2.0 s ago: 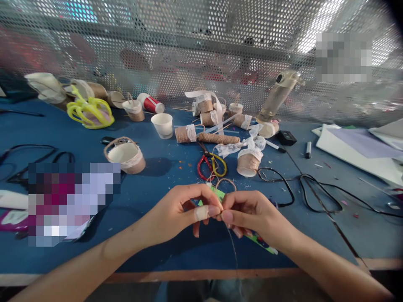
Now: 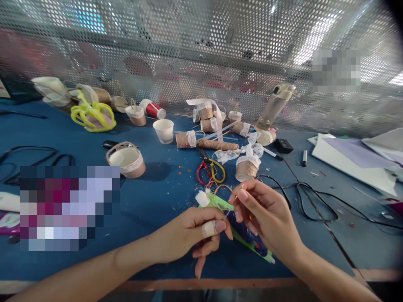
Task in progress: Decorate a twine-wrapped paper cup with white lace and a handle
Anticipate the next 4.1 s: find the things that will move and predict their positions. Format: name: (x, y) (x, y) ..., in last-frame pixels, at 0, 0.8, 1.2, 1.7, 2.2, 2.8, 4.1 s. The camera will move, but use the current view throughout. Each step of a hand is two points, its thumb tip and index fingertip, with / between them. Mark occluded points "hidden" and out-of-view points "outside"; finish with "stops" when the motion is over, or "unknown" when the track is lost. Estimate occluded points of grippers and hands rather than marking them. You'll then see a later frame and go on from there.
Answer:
thin strand of jute twine: (227, 216) (223, 210) (228, 222) (224, 210) (225, 213) (227, 217) (231, 208)
left hand: (227, 224)/(226, 242) (220, 212)/(218, 225) (227, 229)/(220, 241) (221, 214)/(225, 232) (225, 222)/(232, 231) (227, 227)/(231, 245) (226, 225)/(228, 227)
right hand: (237, 190)/(236, 200) (237, 199)/(238, 202) (234, 209)/(238, 210) (235, 204)/(240, 205) (235, 206)/(242, 207) (235, 212)/(237, 210) (243, 198)/(246, 199)

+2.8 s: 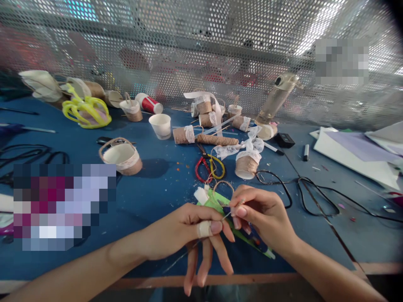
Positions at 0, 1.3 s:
thin strand of jute twine: (225, 216) (229, 206)
left hand: (225, 227)/(229, 245) (224, 224)/(227, 226)
right hand: (234, 211)/(236, 209) (243, 196)/(246, 197)

